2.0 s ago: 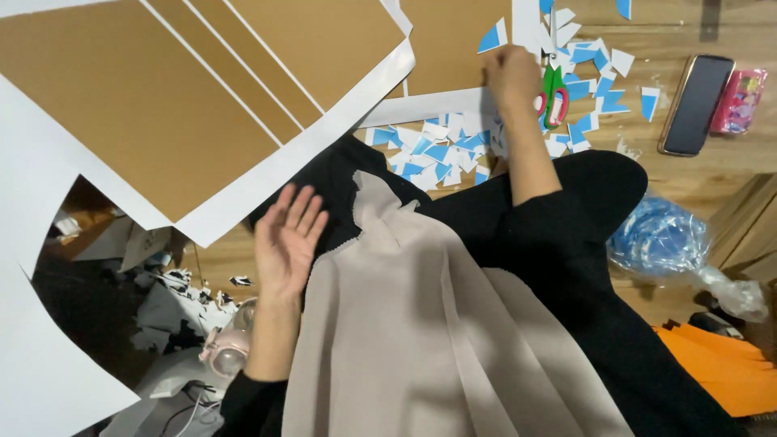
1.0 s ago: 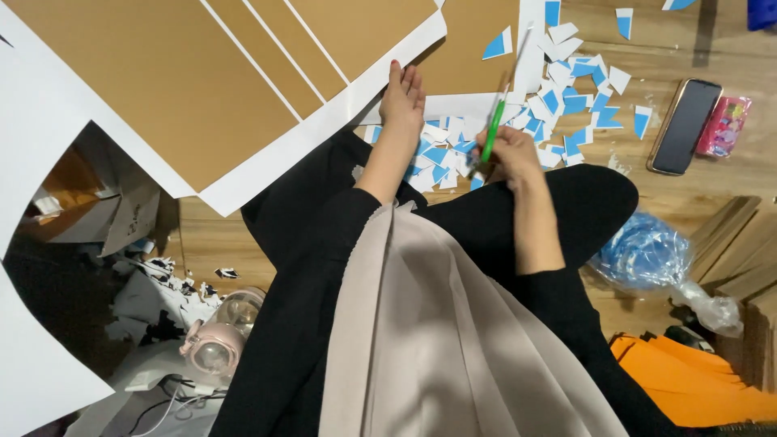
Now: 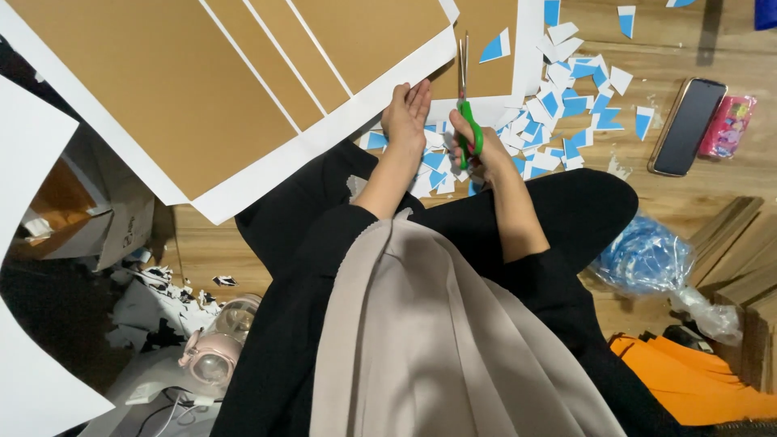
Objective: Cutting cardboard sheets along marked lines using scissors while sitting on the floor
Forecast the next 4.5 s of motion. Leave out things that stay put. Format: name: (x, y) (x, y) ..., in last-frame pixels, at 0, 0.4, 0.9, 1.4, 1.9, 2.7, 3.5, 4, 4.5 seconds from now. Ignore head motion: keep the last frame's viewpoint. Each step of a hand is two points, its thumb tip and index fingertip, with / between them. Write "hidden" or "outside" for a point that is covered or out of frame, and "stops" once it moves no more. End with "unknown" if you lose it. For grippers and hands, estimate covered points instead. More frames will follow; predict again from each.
green-handled scissors: (465, 109) (469, 105) (465, 100) (465, 99) (464, 96) (469, 88) (473, 83) stops
white sheet with brown cardboard panels: (249, 51) (250, 42) (250, 45) (251, 46) (263, 41) (269, 39) (272, 39) stops
left hand: (405, 85)/(409, 85) (431, 46)/(438, 50) (437, 63)/(444, 72) (437, 66)/(444, 74) (437, 66)/(441, 77) (447, 66)/(455, 74) (451, 70)/(457, 80) (452, 70)/(455, 86) (452, 69)/(449, 93)
right hand: (451, 110)/(455, 142) (456, 108)/(459, 140) (451, 100)/(454, 131) (452, 99)/(454, 132) (450, 103)/(457, 137) (454, 93)/(456, 126) (458, 88)/(458, 122) stops

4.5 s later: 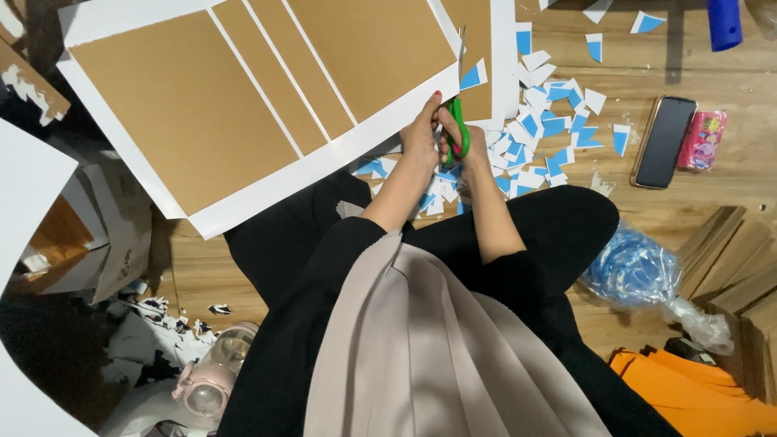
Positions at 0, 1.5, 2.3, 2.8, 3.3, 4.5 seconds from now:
green-handled scissors: (456, 107) (460, 110) (465, 115) (528, 118) (531, 126) (531, 126)
white sheet with brown cardboard panels: (270, 75) (285, 76) (289, 80) (286, 83) (294, 69) hidden
left hand: (437, 94)/(436, 116) (407, 114)/(419, 122) (412, 118)/(423, 124) (372, 203)/(391, 191) (179, 176)/(156, 181) unknown
right hand: (442, 107)/(444, 139) (444, 104)/(438, 137) (449, 106)/(438, 137) (491, 112)/(496, 118) (462, 98)/(458, 106) outside

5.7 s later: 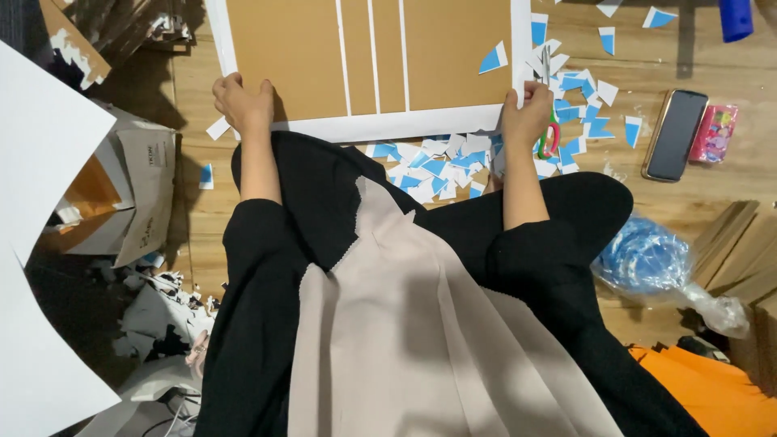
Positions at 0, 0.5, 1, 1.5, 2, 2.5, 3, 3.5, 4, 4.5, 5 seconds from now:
green-handled scissors: (549, 112) (549, 112) (549, 112) (549, 112) (535, 111) (548, 107) (478, 146) (462, 136) (466, 127) stops
white sheet with brown cardboard panels: (367, 42) (360, 47) (380, 41) (321, 21) (276, 70) (281, 70) (288, 76) stops
left hand: (264, 83)/(241, 77) (365, 134)/(377, 140) (275, 90)/(279, 86) (164, 94)/(170, 93) (348, 134)/(373, 135) (357, 115)/(371, 123) (380, 102)/(386, 124) (378, 107)/(385, 126) stops
right hand: (516, 92)/(525, 87) (507, 87)/(504, 87) (534, 95)/(535, 87) (504, 68)/(500, 60) (520, 96)/(531, 101) (531, 134)/(553, 130) (465, 150)/(466, 176) (448, 141)/(450, 170) (449, 133)/(454, 161) stops

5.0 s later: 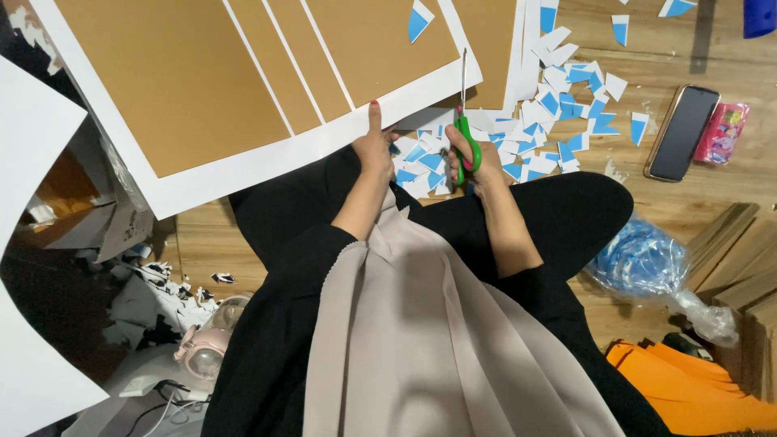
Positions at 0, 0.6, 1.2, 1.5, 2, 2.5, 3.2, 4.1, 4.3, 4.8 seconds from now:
green-handled scissors: (463, 119) (463, 116) (465, 109) (464, 104) (465, 101) (464, 100) (463, 101) (468, 109) (463, 112) (531, 93)
white sheet with brown cardboard panels: (272, 58) (269, 58) (268, 60) (267, 60) (268, 61) (266, 60) (277, 59) (304, 66) (307, 64) (313, 77)
left hand: (370, 97)/(375, 114) (369, 98)/(374, 114) (371, 100)/(377, 117) (369, 98)/(376, 116) (370, 98)/(375, 115) (372, 98)/(375, 114) (379, 101)/(384, 115) (415, 107)/(423, 118) (418, 108)/(426, 119) (413, 132)/(419, 139)
right hand: (448, 127)/(452, 156) (447, 118)/(451, 149) (447, 104)/(449, 139) (448, 102)/(451, 136) (447, 97)/(449, 132) (448, 98)/(449, 133) (448, 97)/(444, 127) (458, 105)/(454, 120) (454, 108)/(448, 116) (510, 87)/(498, 92)

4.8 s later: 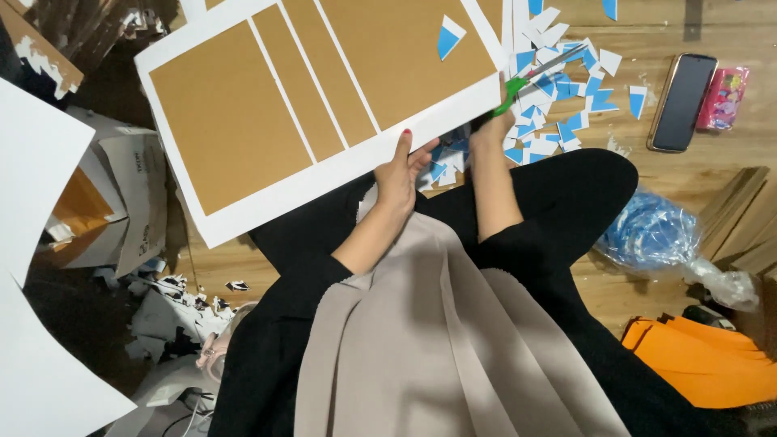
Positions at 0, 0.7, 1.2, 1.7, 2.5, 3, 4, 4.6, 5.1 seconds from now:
green-handled scissors: (522, 83) (524, 91) (451, 97) (482, 99) (462, 111) (461, 111) (465, 109) (464, 108) (464, 103)
white sheet with brown cardboard panels: (303, 83) (321, 42) (309, 26) (319, 27) (317, 41) (315, 42) (315, 41) (315, 40) (314, 27)
left hand: (405, 129)/(412, 136) (325, 109)/(312, 103) (300, 64)/(272, 53) (392, 78)/(409, 83) (383, 98)/(393, 93) (384, 99)/(393, 94) (387, 105)/(393, 97) (387, 105)/(394, 98) (303, 133)/(320, 127)
right hand: (499, 78)/(489, 84) (489, 96)/(489, 97) (422, 97)/(423, 101) (460, 100)/(459, 125) (446, 120)/(451, 146) (447, 118)/(451, 145) (449, 113)/(452, 143) (449, 111)/(451, 142) (450, 108)/(445, 136)

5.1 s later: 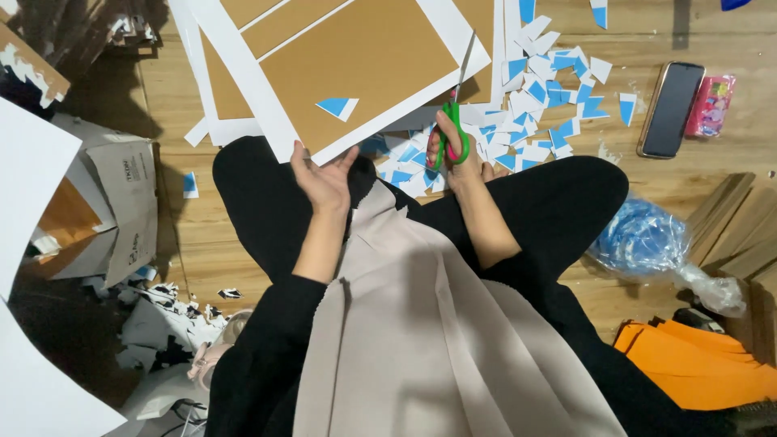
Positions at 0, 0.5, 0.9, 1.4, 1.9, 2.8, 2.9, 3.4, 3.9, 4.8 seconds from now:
green-handled scissors: (454, 107) (466, 96) (467, 94) (470, 96) (480, 111) (476, 118) (475, 117) (505, 92) (389, 132) (468, 121)
white sheet with brown cardboard panels: (303, 34) (307, 34) (306, 34) (312, 36) (333, 47) (336, 49) (336, 48) (329, 67) (285, 68) (307, 49)
left hand: (294, 140)/(311, 133) (318, 149)/(322, 155) (320, 147)/(326, 154) (341, 153)/(353, 161) (380, 171)/(398, 178) (388, 174)/(406, 181) (386, 174)/(405, 181) (318, 217)/(325, 227) (271, 189)/(252, 186) (156, 92)/(119, 54)
right hand: (440, 112)/(436, 140) (459, 102)/(446, 130) (462, 98)/(446, 125) (457, 94)/(451, 122) (468, 97)/(465, 121) (465, 102)/(462, 126) (465, 105)/(463, 127) (493, 86)/(477, 94) (367, 151)/(375, 154) (441, 120)/(441, 123)

